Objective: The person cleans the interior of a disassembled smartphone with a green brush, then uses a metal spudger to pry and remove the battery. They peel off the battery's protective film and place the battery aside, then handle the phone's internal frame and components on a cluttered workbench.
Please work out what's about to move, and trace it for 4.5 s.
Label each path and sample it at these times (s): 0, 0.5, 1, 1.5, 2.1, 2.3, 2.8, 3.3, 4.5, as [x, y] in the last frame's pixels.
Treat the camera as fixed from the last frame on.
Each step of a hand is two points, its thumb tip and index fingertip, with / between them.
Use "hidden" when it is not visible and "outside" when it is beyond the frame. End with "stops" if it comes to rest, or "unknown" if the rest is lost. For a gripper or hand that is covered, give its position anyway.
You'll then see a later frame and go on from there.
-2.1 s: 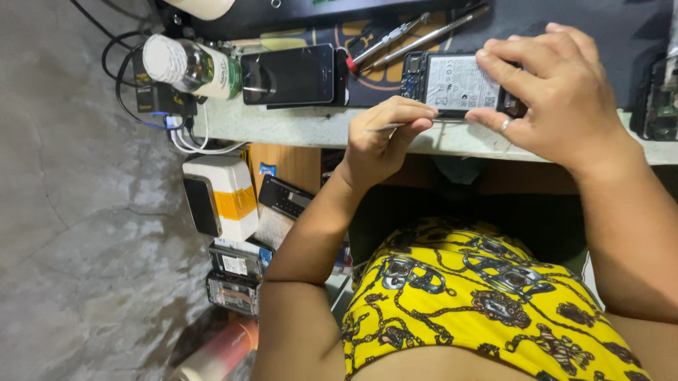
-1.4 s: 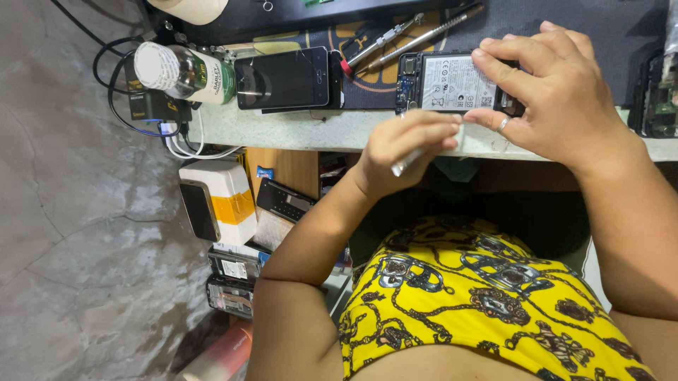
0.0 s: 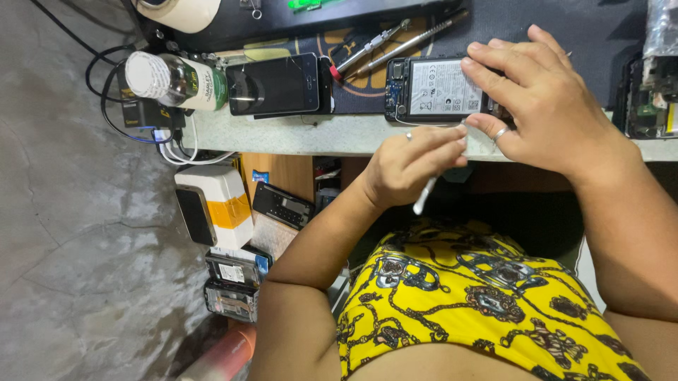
metal spudger: [441, 167] [457, 182] [432, 165] [415, 153] [376, 138] [375, 136] [392, 114] [403, 174] [410, 178]
left hand: [462, 158]/[463, 141] [473, 171]/[471, 161] [453, 152]/[453, 139] [449, 145]/[448, 137] [403, 134]/[400, 129] [401, 131]/[396, 126] [414, 117]/[404, 113] [422, 159]/[416, 146] [423, 212]/[418, 196]
right hand: [475, 123]/[467, 70] [476, 123]/[469, 69] [472, 121]/[466, 67] [474, 122]/[466, 70] [476, 124]/[468, 71] [477, 123]/[469, 72] [456, 129]/[458, 57] [433, 126]/[455, 60] [432, 128]/[455, 67]

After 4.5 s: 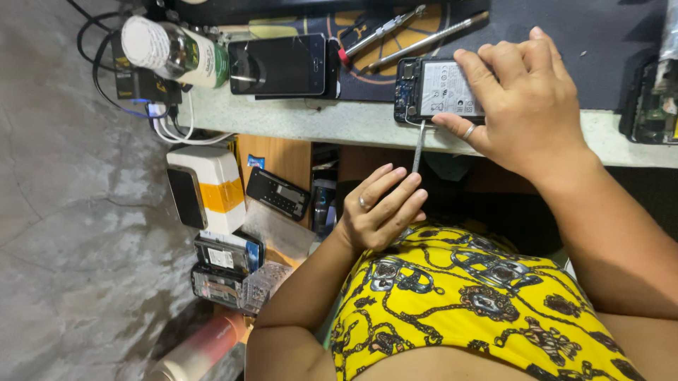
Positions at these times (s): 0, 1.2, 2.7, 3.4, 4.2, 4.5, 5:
metal spudger: [415, 171] [373, 129] [442, 181] [422, 138] [461, 184] [461, 185] [466, 181]
left hand: [427, 207]/[423, 190] [336, 135]/[357, 131] [453, 209]/[451, 192] [416, 141]/[422, 137] [472, 200]/[466, 184] [475, 204]/[465, 186] [473, 195]/[473, 182]
right hand: [440, 121]/[468, 59] [442, 125]/[467, 60] [458, 123]/[469, 60] [481, 111]/[473, 66] [507, 105]/[475, 71] [502, 94]/[475, 72] [507, 92]/[479, 70]

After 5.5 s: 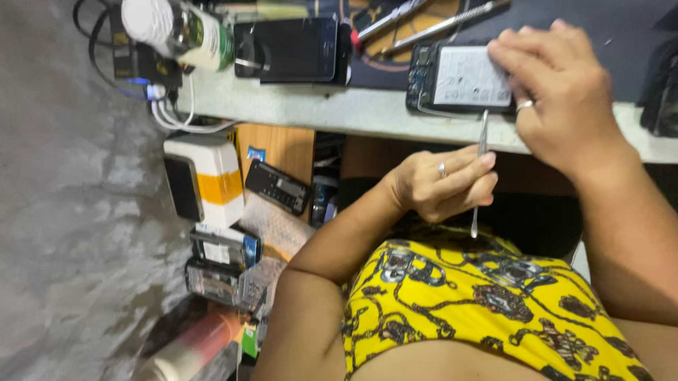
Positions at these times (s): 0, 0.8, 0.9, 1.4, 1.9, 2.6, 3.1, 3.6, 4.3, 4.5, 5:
metal spudger: [480, 174] [482, 167] [481, 164] [469, 161] [478, 168] [478, 144] [397, 95] [442, 67] [460, 66] [455, 68] [447, 74]
left hand: [492, 182]/[487, 172] [499, 175]/[494, 159] [499, 172]/[495, 160] [485, 170]/[483, 159] [494, 170]/[486, 157] [500, 140]/[494, 116] [392, 91]/[404, 89] [432, 60]/[451, 60] [428, 49]/[446, 38] [425, 48]/[440, 42] [429, 67]/[439, 56]
right hand: [523, 78]/[501, 56] [515, 78]/[496, 54] [515, 77]/[496, 55] [513, 103]/[504, 35] [513, 112]/[504, 39] [510, 112]/[513, 24] [498, 115]/[494, 45] [475, 104]/[482, 96] [491, 98]/[496, 99] [486, 101]/[491, 98] [475, 102]/[480, 102]

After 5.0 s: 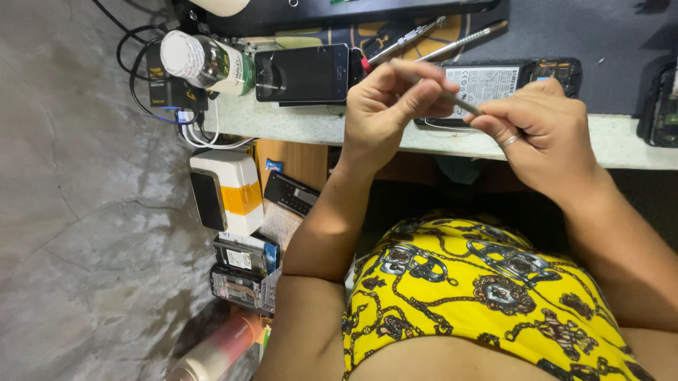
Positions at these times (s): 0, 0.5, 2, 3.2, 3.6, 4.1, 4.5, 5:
metal spudger: [445, 94] [398, 131] [417, 145] [428, 168] [434, 167] [440, 175] [448, 178] [451, 180]
left hand: [426, 89]/[437, 78] [399, 135]/[401, 125] [426, 154]/[422, 140] [430, 167]/[430, 165] [444, 204]/[438, 171] [444, 194]/[443, 174] [457, 188]/[455, 173] [461, 177]/[454, 176]
right hand: [474, 120]/[480, 119] [471, 118]/[479, 79] [468, 120]/[481, 79] [463, 125]/[481, 68] [462, 122]/[491, 56] stops

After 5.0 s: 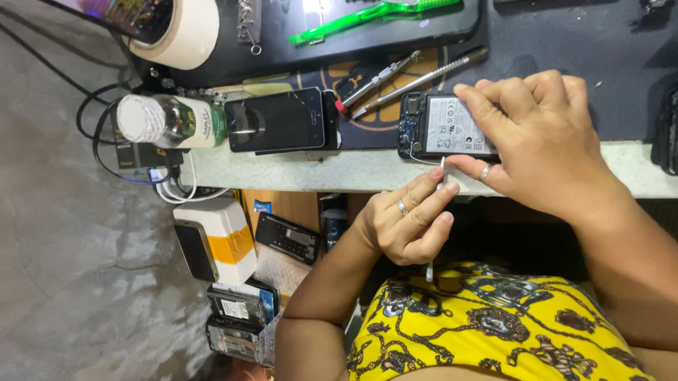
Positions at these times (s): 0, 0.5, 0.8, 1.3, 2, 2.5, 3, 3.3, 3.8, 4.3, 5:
metal spudger: [436, 218] [439, 214] [439, 215] [441, 215] [428, 218] [427, 212] [435, 200] [436, 198] [459, 220] [465, 222] [445, 217]
left hand: [446, 213]/[439, 215] [451, 208]/[441, 208] [451, 205]/[442, 207] [452, 205]/[444, 204] [438, 223]/[430, 223] [431, 222]/[433, 217] [429, 201]/[450, 195] [435, 192]/[454, 185] [467, 210]/[462, 218] [471, 207]/[469, 214] [448, 222]/[450, 210]
right hand: [454, 161]/[461, 90] [455, 159]/[462, 88] [456, 159]/[461, 88] [454, 159]/[460, 92] [451, 160]/[460, 99] [487, 127]/[471, 103] [492, 129]/[474, 103] [503, 133]/[477, 100] [481, 120]/[469, 103] [495, 119]/[480, 106] [485, 172]/[482, 100]

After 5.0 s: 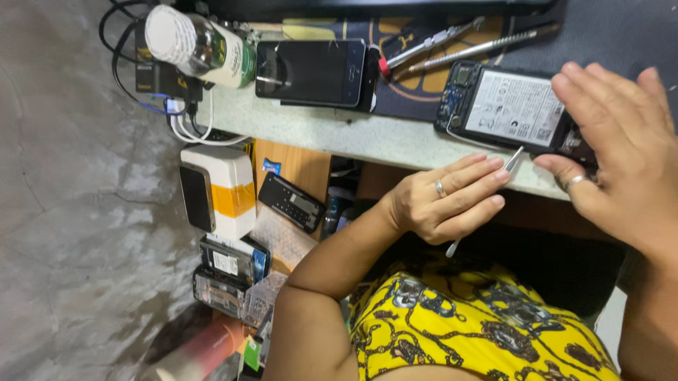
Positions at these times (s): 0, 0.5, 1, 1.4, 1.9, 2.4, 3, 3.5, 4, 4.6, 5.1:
metal spudger: [486, 201] [504, 204] [507, 204] [475, 201] [461, 181] [482, 201] [497, 205] [506, 207] [508, 203] [465, 194] [467, 192]
left hand: [487, 207]/[495, 194] [508, 194]/[518, 186] [517, 196]/[517, 182] [472, 205]/[476, 196] [470, 178]/[485, 165] [489, 194]/[489, 193] [500, 195]/[504, 192] [506, 192]/[511, 191] [511, 185]/[516, 182] [472, 186]/[468, 186] [471, 170]/[476, 168]
right hand: [537, 163]/[561, 83] [548, 159]/[585, 86] [543, 153]/[580, 77] [541, 152]/[572, 74] [538, 153]/[575, 67] [527, 154]/[556, 79] [523, 151]/[548, 75] [530, 151]/[554, 72] [538, 153]/[549, 76] [519, 151]/[552, 79] [520, 150]/[558, 87]

